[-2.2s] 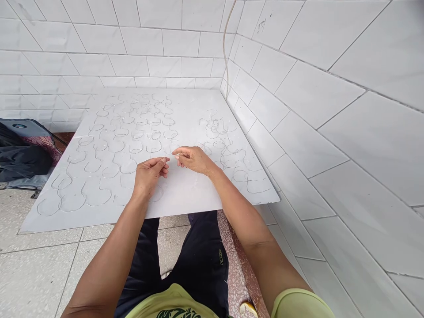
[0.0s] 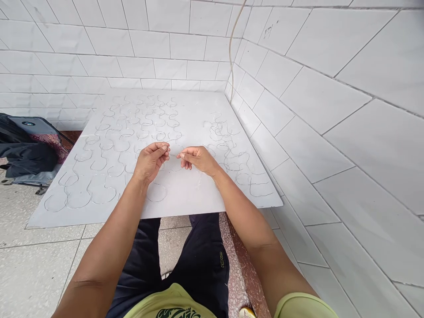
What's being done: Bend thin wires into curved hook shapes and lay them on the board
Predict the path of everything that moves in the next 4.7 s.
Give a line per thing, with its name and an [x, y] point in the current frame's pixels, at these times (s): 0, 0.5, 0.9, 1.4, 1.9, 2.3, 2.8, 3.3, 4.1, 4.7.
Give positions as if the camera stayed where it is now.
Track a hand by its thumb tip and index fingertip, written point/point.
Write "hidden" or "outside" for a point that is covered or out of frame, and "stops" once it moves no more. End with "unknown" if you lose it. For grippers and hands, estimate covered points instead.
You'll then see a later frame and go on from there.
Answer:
thin metal wire: hidden hidden hidden hidden hidden hidden hidden [213, 149] [218, 146] [226, 149]
left hand: [169, 147]/[169, 146] [166, 145]/[166, 146] [144, 141]/[146, 141] [146, 143]/[148, 141] [147, 143]/[149, 142] [158, 151]/[160, 148] [168, 188]/[174, 189] [166, 188]/[169, 187] [165, 188]/[168, 184] [175, 187]/[174, 180]
right hand: [180, 154]/[178, 159] [183, 151]/[181, 154] [185, 157]/[183, 161] [186, 161]/[184, 164] [183, 158]/[182, 163] [210, 139]/[205, 142] [229, 152]/[226, 153] unknown

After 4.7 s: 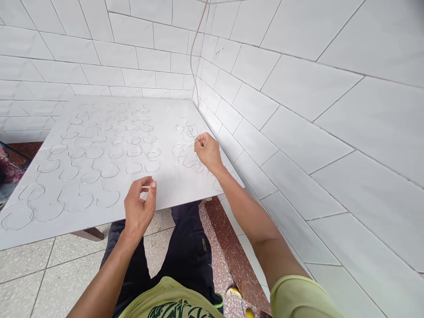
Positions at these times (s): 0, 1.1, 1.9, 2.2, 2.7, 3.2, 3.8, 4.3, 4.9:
thin metal wire: [194, 147] [161, 192] [152, 201] [154, 204] [148, 195] [149, 198] [147, 199] [150, 197] [155, 201]
left hand: [155, 184]/[153, 179] [149, 188]/[148, 177] [152, 201]/[156, 204] [155, 202]/[161, 203] [149, 191]/[154, 194] [148, 198]/[147, 206] [149, 200]/[148, 213] [146, 198]/[152, 202] [156, 198]/[158, 200]
right hand: [198, 143]/[197, 144] [165, 185]/[167, 187] [157, 186]/[159, 187] [153, 185]/[156, 188] [153, 189]/[149, 190] [154, 190]/[148, 190] [159, 194]/[146, 195] [160, 188]/[153, 186] [163, 190]/[156, 192]

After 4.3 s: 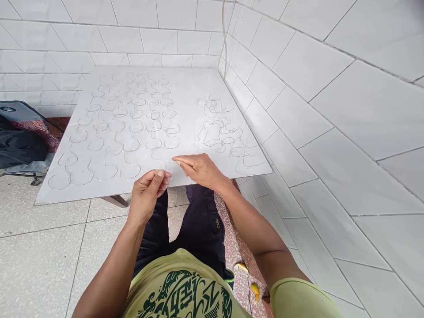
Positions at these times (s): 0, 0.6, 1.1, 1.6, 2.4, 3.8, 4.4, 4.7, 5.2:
thin metal wire: [169, 170] [174, 174] [166, 172] [175, 181] [178, 185] [181, 189] [172, 188] stops
left hand: [164, 171]/[170, 176] [175, 172]/[176, 175] [162, 173]/[165, 179] [173, 179]/[177, 182] [171, 178]/[175, 176] [179, 186]/[182, 185] [176, 176]/[178, 175] [182, 177]/[182, 179] [182, 179]/[179, 181]
right hand: [179, 163]/[172, 161] [182, 165]/[175, 167] [189, 161]/[184, 158] [179, 166]/[175, 173] [186, 175]/[184, 183] [184, 184]/[192, 192] [179, 185]/[183, 193] [179, 190]/[178, 194] [181, 191]/[178, 197]

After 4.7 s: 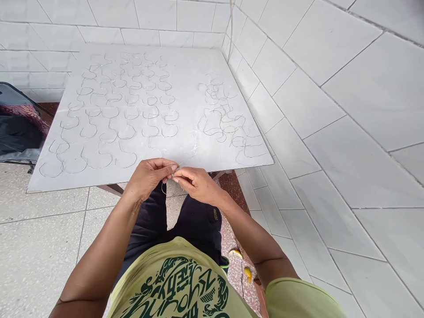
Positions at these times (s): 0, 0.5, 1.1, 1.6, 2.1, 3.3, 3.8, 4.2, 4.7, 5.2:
thin metal wire: [168, 180] [168, 180] [174, 175] [178, 173] [183, 173] [178, 171] [178, 172] [183, 170] [183, 173] [181, 174]
left hand: [179, 166]/[179, 168] [179, 169]/[176, 171] [179, 171]/[177, 170] [179, 167]/[179, 170] [179, 167]/[183, 163] [181, 165]/[181, 169] [178, 169]/[178, 176] [181, 170]/[182, 176] [180, 164]/[181, 172] [174, 156]/[177, 162]
right hand: [176, 179]/[175, 184] [178, 181]/[175, 187] [179, 182]/[173, 183] [181, 185]/[175, 188] [185, 180]/[180, 184] [184, 172]/[183, 175] [188, 155]/[178, 149] [188, 157]/[193, 160] [191, 152]/[190, 145] [185, 170]/[187, 179]

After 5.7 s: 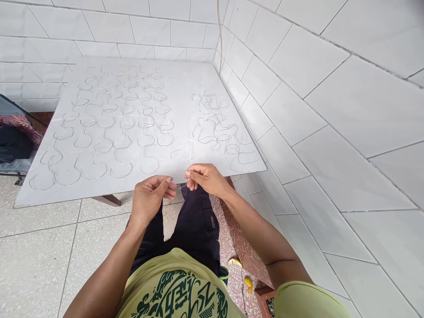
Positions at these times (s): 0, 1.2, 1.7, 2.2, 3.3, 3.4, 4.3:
thin metal wire: [180, 184] [169, 162] [167, 156] stops
left hand: [173, 178]/[175, 182] [169, 185]/[171, 186] [155, 210]/[158, 192] unknown
right hand: [185, 173]/[186, 181] [176, 158]/[178, 166] [184, 158]/[190, 167] [187, 162]/[191, 172] [252, 128]/[249, 133] [252, 140]/[251, 145] [241, 155]/[241, 158]

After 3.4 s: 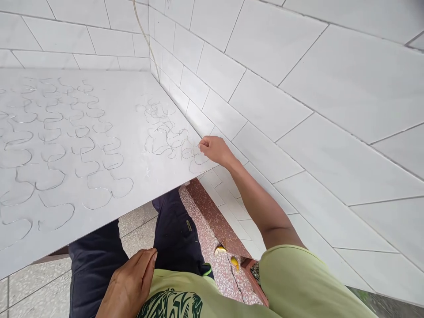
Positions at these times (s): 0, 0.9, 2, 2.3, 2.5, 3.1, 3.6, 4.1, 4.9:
thin metal wire: hidden [196, 157] [196, 155] [171, 169] [152, 181] [147, 191] [144, 191] [142, 194] [142, 215]
left hand: [155, 262]/[160, 254] [158, 258]/[161, 249] [155, 250]/[158, 241] [141, 211]/[138, 197] [142, 196]/[135, 179] [131, 201]/[140, 189] [133, 197]/[138, 192] [124, 195]/[130, 191] [122, 195]/[128, 197]
right hand: [201, 146]/[201, 150] [197, 161]/[198, 162] [193, 141]/[196, 144] [166, 154]/[171, 159] [151, 165]/[155, 170] [141, 178]/[148, 182] [145, 172]/[151, 177] [145, 177]/[151, 181] [141, 191]/[145, 193]

